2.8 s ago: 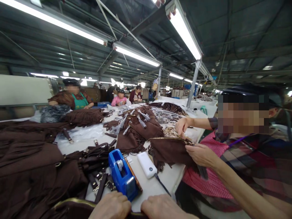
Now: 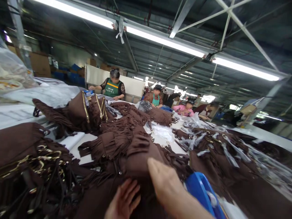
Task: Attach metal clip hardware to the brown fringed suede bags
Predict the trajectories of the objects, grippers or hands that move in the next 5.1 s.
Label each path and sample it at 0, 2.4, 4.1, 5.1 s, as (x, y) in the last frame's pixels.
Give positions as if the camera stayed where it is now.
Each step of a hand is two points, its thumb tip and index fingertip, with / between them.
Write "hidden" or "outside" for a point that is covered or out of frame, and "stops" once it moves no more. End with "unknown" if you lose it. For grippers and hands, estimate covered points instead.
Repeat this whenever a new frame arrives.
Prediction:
brown fringed suede bag: (142, 158) (135, 191) (134, 212) outside
left hand: (125, 193)/(133, 184) outside outside/(124, 210) outside

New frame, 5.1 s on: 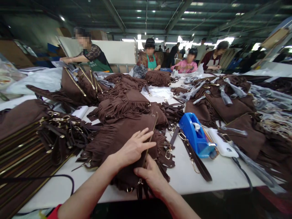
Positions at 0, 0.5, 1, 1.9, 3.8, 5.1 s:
brown fringed suede bag: (130, 146) (127, 148) (122, 136) (121, 140) stops
brown strap with gold clip: (197, 159) (197, 159) (197, 159) (184, 160) (163, 168) (152, 160)
left hand: (142, 145)/(153, 144) (123, 124)/(128, 129) (124, 138)/(128, 137) unknown
right hand: (136, 173)/(136, 152) (140, 161)/(143, 157) (151, 133)/(147, 132) (186, 161)/(184, 157) unknown

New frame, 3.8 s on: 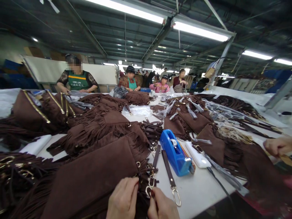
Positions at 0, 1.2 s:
brown strap with gold clip: (145, 204) (131, 196)
left hand: (136, 186)/(140, 181) (132, 177)/(133, 174)

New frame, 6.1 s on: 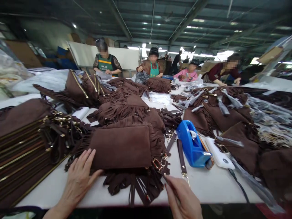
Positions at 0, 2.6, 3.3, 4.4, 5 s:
brown fringed suede bag: (121, 147) (124, 150) (117, 146) (115, 152) (116, 152)
left hand: (99, 167)/(94, 151) (90, 155)/(95, 144) (132, 147)/(135, 145) (134, 151)/(139, 151) (137, 159)/(139, 155)
right hand: (164, 185)/(160, 175) (153, 162)/(150, 153) (156, 150)/(156, 151) (159, 153)/(155, 149) (154, 157)/(149, 152)

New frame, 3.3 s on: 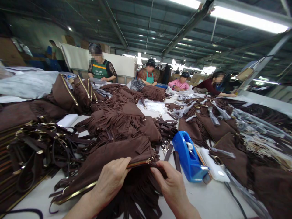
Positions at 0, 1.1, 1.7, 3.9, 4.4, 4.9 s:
brown fringed suede bag: (109, 161) (106, 169) (107, 168) (108, 174) stops
brown strap with gold clip: (177, 161) (177, 161) (177, 161) hidden hidden (144, 215)
left hand: (128, 164)/(131, 161) (131, 171)/(135, 170) (134, 181)/(136, 174) unknown
right hand: (154, 168)/(154, 168) (157, 169)/(153, 165) (153, 176)/(147, 170) (178, 136)/(172, 144) unknown

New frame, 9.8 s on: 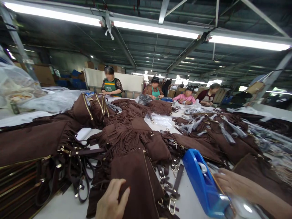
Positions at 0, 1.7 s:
brown fringed suede bag: (132, 182) (121, 181)
brown strap with gold clip: (178, 179) (213, 199)
left hand: (127, 187)/(125, 183) outside/(162, 206)

